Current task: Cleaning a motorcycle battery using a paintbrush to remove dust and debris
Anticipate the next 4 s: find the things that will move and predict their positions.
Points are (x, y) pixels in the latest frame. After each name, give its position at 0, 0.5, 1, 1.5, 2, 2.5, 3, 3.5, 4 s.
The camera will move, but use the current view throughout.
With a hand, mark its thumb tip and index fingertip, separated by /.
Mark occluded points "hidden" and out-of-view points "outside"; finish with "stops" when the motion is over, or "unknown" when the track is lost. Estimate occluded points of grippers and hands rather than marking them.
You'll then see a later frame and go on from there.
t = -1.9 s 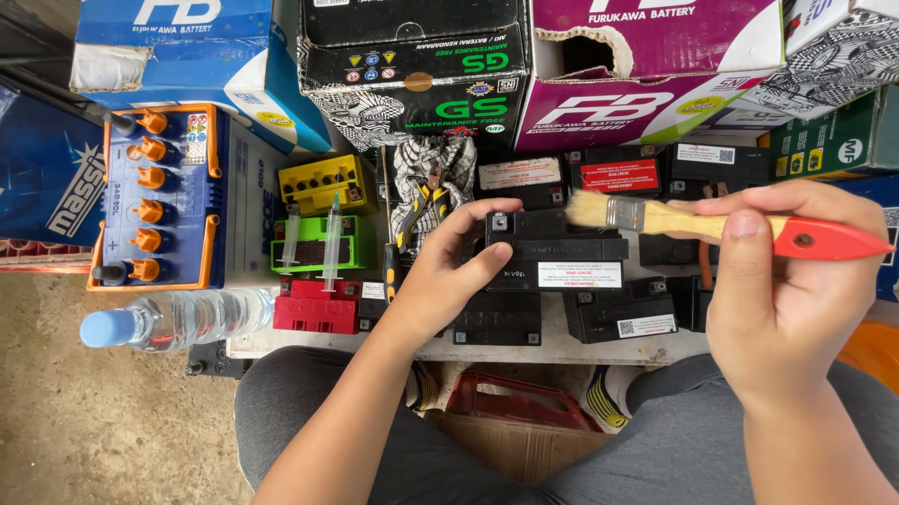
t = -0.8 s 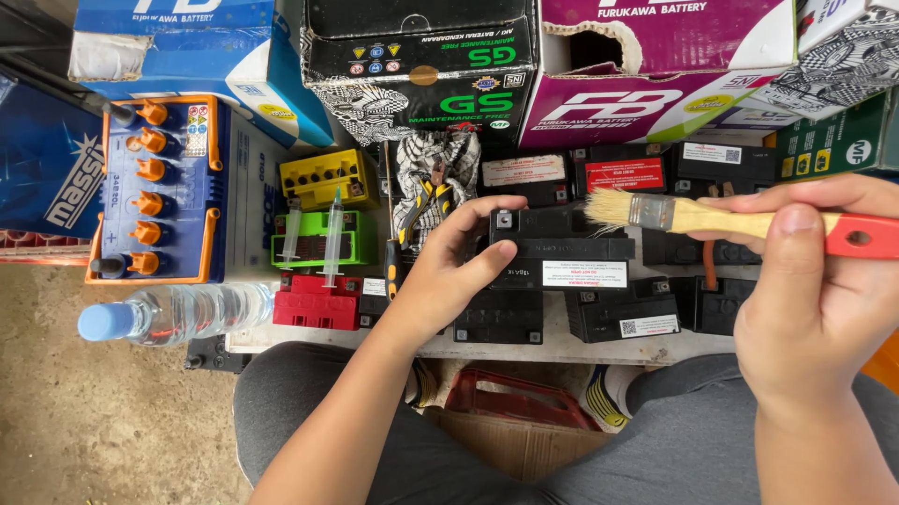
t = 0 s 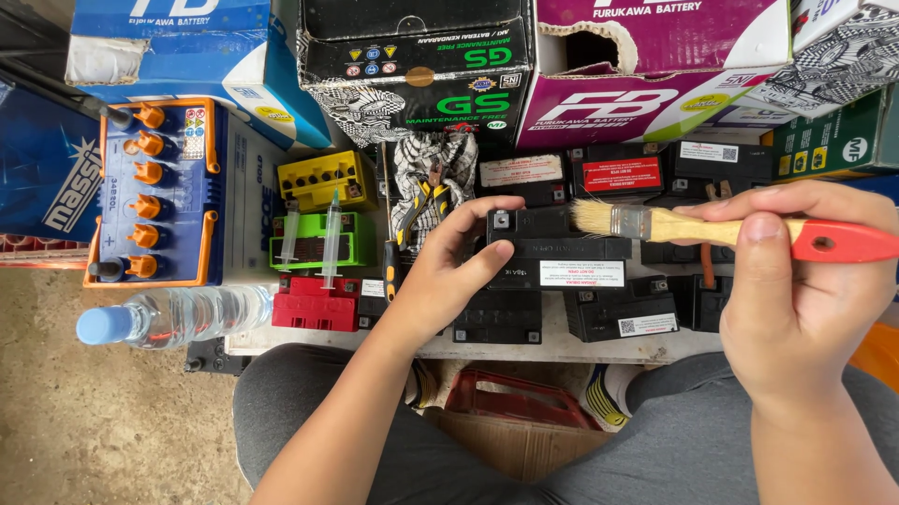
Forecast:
wooden paintbrush with red handle tip: (737, 231) (738, 234) (735, 233) (733, 231) (692, 226) (713, 225) (684, 229) (686, 227) (693, 225)
right hand: (761, 211)/(773, 206) (761, 209)/(764, 204) (760, 211)/(760, 204) (752, 208)/(748, 207) (711, 219)/(706, 212) (737, 214)/(734, 203) (702, 222)/(698, 216) (705, 221)/(697, 214) (710, 217)/(698, 211)

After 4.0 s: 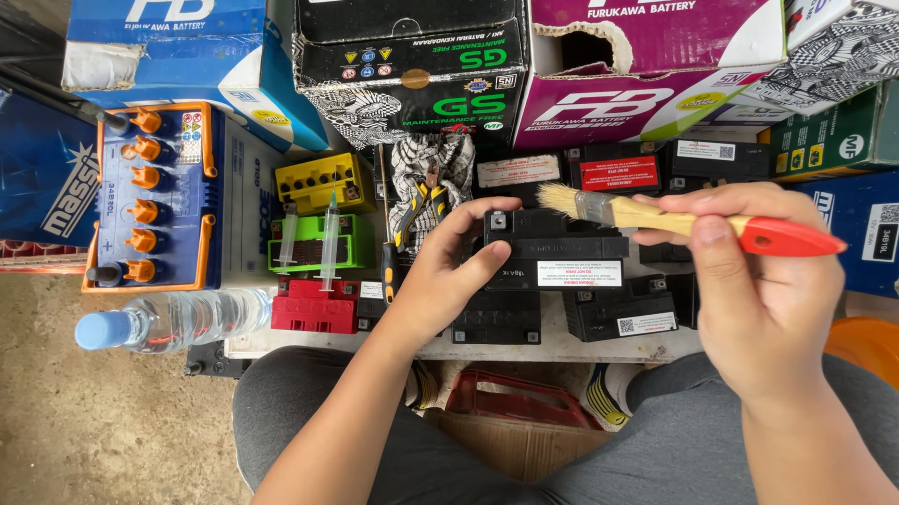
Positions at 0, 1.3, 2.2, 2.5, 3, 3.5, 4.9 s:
wooden paintbrush with red handle tip: (688, 223) (656, 227) (628, 239) (670, 234) (734, 217) (723, 227) (702, 258)
right hand: (706, 215)/(694, 209) (677, 224)/(678, 214) (647, 251)/(637, 242) (698, 224)/(677, 219) (772, 187)/(772, 183) (739, 209)/(743, 199) (720, 248)/(729, 240)

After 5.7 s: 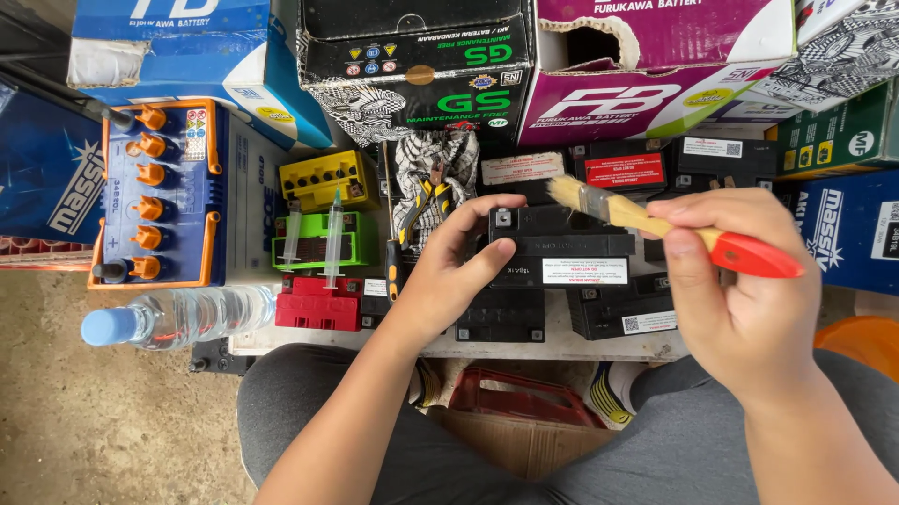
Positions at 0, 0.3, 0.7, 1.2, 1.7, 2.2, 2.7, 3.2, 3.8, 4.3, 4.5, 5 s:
wooden paintbrush with red handle tip: (667, 230) (723, 236) (690, 235) (671, 230) (674, 238) (712, 239) (693, 166) (660, 176) (662, 174) (658, 180) (639, 185) (643, 186)
right hand: (677, 229)/(678, 220) (746, 216)/(740, 213) (707, 225)/(701, 224) (678, 232)/(677, 226) (685, 236)/(698, 224) (733, 235)/(749, 226) (702, 147)/(691, 127) (695, 154)/(681, 143) (670, 162)/(653, 158) (652, 172)/(644, 169) (638, 178)/(631, 177) (642, 178)/(635, 173)

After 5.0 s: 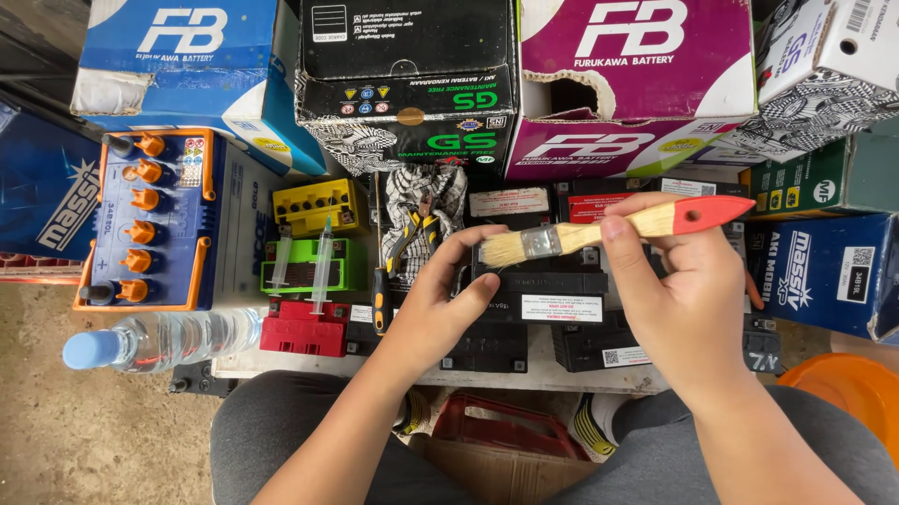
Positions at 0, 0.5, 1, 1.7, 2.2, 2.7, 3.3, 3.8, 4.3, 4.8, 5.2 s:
wooden paintbrush with red handle tip: (615, 229) (621, 226) (621, 225) (629, 222) (622, 224) (647, 221) (650, 222) (655, 221) (667, 216) (662, 220) (623, 234)
right hand: (613, 221)/(608, 216) (619, 215)/(617, 213) (620, 215)/(618, 213) (635, 211)/(625, 214) (626, 212)/(618, 218) (647, 210)/(641, 210) (649, 213)/(644, 215) (654, 211)/(646, 217) (665, 207)/(660, 211) (663, 207)/(652, 211) (626, 223)/(618, 228)

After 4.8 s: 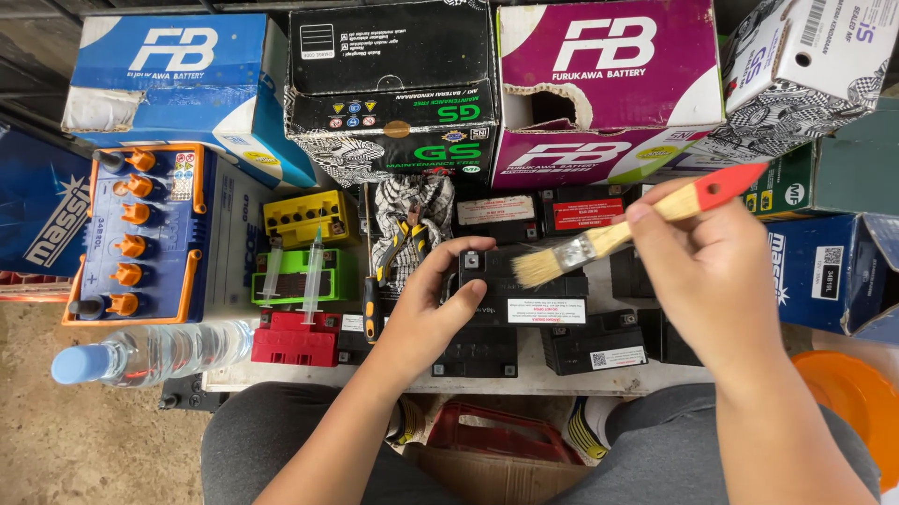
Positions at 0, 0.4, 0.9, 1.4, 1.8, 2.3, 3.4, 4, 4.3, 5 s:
wooden paintbrush with red handle tip: (638, 223) (602, 237) (636, 224) (658, 224) (610, 232) (610, 232) (638, 228) (668, 222) (614, 233) (614, 232)
right hand: (638, 210)/(629, 215) (604, 226)/(597, 232) (643, 209)/(629, 209) (658, 209)/(648, 224) (609, 219)/(605, 225) (609, 221)/(605, 222) (634, 224)/(627, 230) (664, 215)/(657, 222) (613, 227)/(607, 227) (614, 224)/(609, 227)

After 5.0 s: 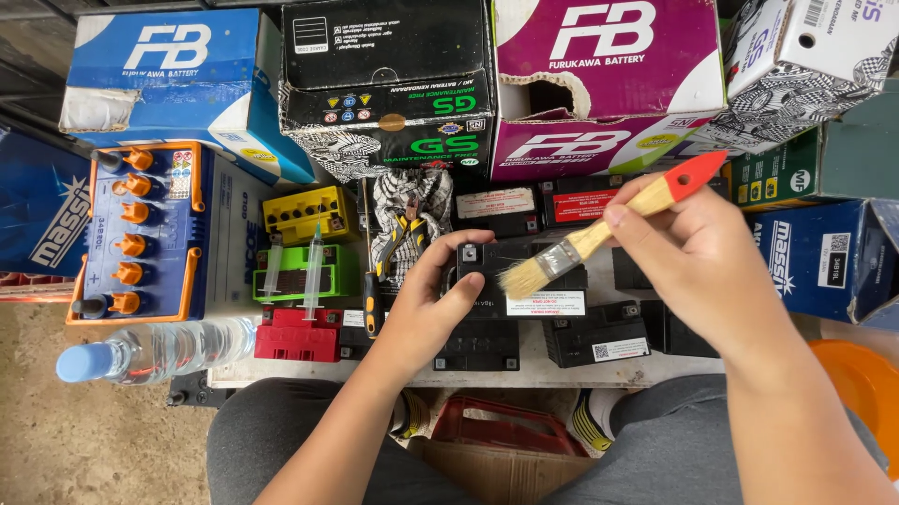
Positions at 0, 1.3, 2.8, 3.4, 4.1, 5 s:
wooden paintbrush with red handle tip: (612, 222) (609, 220) (612, 222) (604, 224) (633, 217) (607, 222)
right hand: (612, 214)/(608, 217) (607, 209)/(602, 212) (612, 206)/(607, 210) (605, 207)/(597, 215) (633, 206)/(624, 216) (608, 210)/(602, 213)

